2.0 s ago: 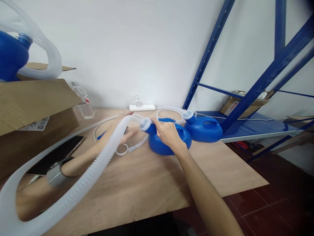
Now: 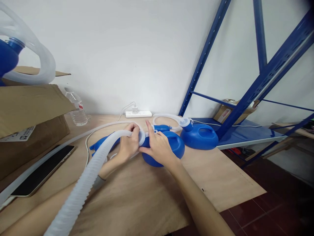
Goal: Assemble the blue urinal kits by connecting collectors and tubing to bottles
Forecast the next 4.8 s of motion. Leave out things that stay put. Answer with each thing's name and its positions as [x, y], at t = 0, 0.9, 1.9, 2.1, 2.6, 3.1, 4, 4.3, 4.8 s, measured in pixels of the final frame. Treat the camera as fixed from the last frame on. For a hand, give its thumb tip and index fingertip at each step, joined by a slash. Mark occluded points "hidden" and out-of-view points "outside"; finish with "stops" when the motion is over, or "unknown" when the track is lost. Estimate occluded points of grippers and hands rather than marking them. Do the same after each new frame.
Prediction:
translucent corrugated tubing: [66, 216] [69, 219] [87, 220] [3, 95] outside [115, 231] [133, 232] stops
left hand: [138, 127]/[136, 133] [138, 125]/[140, 129] [142, 127]/[138, 128] [134, 115]/[139, 129] [130, 117]/[123, 141] [137, 138]/[123, 142] [151, 145]/[142, 147] [151, 145]/[139, 146] [149, 145]/[136, 147]
right hand: [138, 144]/[145, 120] [136, 143]/[147, 119] [140, 143]/[152, 117] [139, 145]/[149, 122] [142, 146]/[145, 134] [145, 146]/[145, 133] [145, 145]/[146, 136] [142, 147]/[144, 137] [140, 148]/[143, 138]

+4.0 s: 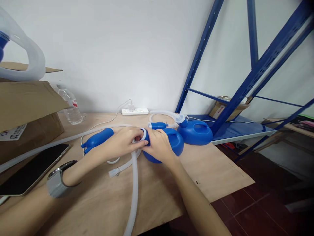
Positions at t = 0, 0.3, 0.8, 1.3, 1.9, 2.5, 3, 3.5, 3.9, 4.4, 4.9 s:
blue urinal bottle with handle: [169, 143] [168, 144] [168, 144] [168, 144] [168, 144] [168, 142] [168, 143] [168, 141] [169, 141] [152, 144] [152, 144]
translucent corrugated tubing: [132, 220] [132, 220] [132, 220] [132, 220] [132, 220] [132, 220] [132, 220] [132, 220] [107, 231] outside outside
white sealing ring: [143, 134] [142, 135] [141, 135] [140, 137] [140, 137] [122, 132] [113, 146] stops
left hand: [147, 141]/[137, 143] [147, 141]/[134, 143] [145, 141]/[131, 143] [146, 145]/[134, 145] [144, 143]/[132, 145] [134, 135]/[128, 138] [114, 148]/[113, 146] [126, 146]/[135, 132] [129, 137]/[134, 130] [123, 118]/[121, 115] [135, 128]/[135, 121]
right hand: [141, 142]/[142, 133] [138, 144]/[140, 134] [136, 145]/[139, 134] [139, 144]/[140, 135] [136, 144]/[140, 136] [135, 145]/[141, 134] [136, 142]/[142, 126] [137, 140]/[143, 124] [136, 141]/[144, 124] [117, 177]/[112, 153] [91, 106]/[95, 102]

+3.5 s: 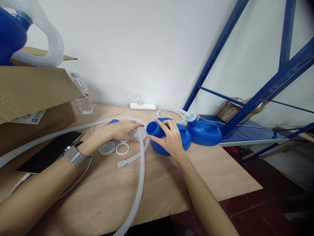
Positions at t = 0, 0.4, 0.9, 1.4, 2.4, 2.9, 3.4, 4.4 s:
blue urinal bottle with handle: [180, 139] [180, 139] [164, 140] [164, 140] [164, 140] [162, 145] [157, 148] [156, 163]
translucent corrugated tubing: [130, 218] [130, 216] [83, 223] [35, 114] [95, 110] [87, 115] stops
white sealing ring: [122, 149] [122, 149] [122, 149] [122, 149] [122, 149] [126, 148] [127, 158] [125, 134]
left hand: [135, 139]/[144, 127] [139, 131]/[144, 124] [133, 111]/[131, 108] [145, 123]/[145, 115] [127, 135]/[129, 129] [121, 149]/[123, 150] [125, 161]/[125, 164] [123, 139]/[129, 129]
right hand: [148, 134]/[154, 119] [147, 135]/[155, 119] [129, 168]/[126, 145] [109, 97]/[111, 93] [158, 122]/[152, 111] [149, 133]/[149, 125] [139, 147]/[143, 131] [125, 151]/[132, 129]

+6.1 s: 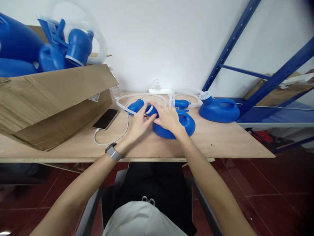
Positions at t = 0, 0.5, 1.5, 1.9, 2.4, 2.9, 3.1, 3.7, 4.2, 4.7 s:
blue urinal bottle with handle: [176, 125] [176, 122] [179, 121] [178, 120] [178, 118] [186, 116] [188, 115] [188, 110] stops
blue collector cup: [136, 106] [136, 106] [136, 106] [136, 106] [136, 106] [136, 106] [136, 106] [136, 106] [138, 103] [144, 109]
white sealing ring: [149, 110] [150, 108] [154, 109] [152, 110] [154, 108] [165, 107] [169, 103] [173, 98] stops
white sealing ring: [148, 114] [148, 114] [148, 114] [148, 114] [148, 114] [148, 114] [148, 114] [145, 114] [149, 113] [150, 102]
left hand: [155, 114]/[149, 101] [153, 113]/[148, 104] [159, 100]/[160, 107] [157, 100]/[162, 107] [154, 106]/[153, 111] [155, 105]/[157, 110] [149, 114]/[150, 113] [141, 116]/[143, 113] [139, 107]/[136, 98] [144, 116]/[140, 106]
right hand: [154, 115]/[150, 100] [152, 113]/[150, 102] [153, 110]/[154, 111] [154, 110]/[154, 111] [150, 117]/[156, 114] [159, 115]/[165, 110] [164, 112]/[170, 102] [148, 117]/[145, 116] [149, 113]/[146, 114] [154, 99]/[151, 98]

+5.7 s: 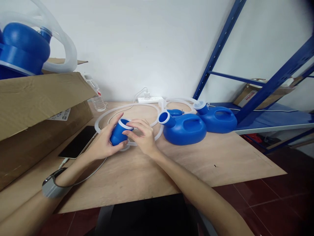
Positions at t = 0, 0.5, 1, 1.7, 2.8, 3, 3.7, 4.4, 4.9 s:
blue collector cup: [120, 132] [120, 133] [121, 133] [124, 137] [125, 136] [133, 127] [113, 117] [118, 120] [117, 116]
white sealing ring: [126, 124] [126, 125] [127, 125] [130, 130] [130, 130] [141, 120] [123, 109] [130, 115] [131, 109]
translucent round cap: [124, 147] [124, 147] [124, 147] [124, 147] [124, 147] [124, 147] [124, 147] [115, 154] [138, 127]
left hand: [127, 139]/[122, 112] [125, 139]/[124, 115] [127, 139]/[125, 121] [131, 141]/[129, 126] [131, 142]/[128, 122] [131, 141]/[123, 112] [116, 125]/[108, 111] [119, 126]/[112, 114] [118, 125]/[109, 110]
right hand: [122, 130]/[124, 127] [122, 131]/[125, 129] [135, 118]/[125, 118] [128, 124]/[122, 128] unknown

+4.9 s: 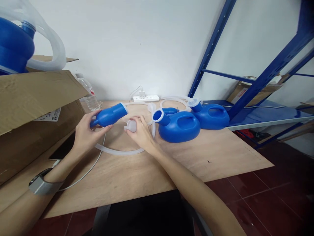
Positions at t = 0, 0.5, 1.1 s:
blue collector cup: [110, 115] [117, 122] [120, 125]
white sealing ring: [125, 108] [134, 117] [133, 118]
translucent round cap: [132, 126] [136, 117] [135, 117]
left hand: [112, 124]/[102, 110] [112, 131]/[112, 119] [113, 135]/[120, 131]
right hand: [126, 129]/[127, 120] [129, 128]/[134, 102] [126, 119]/[129, 109]

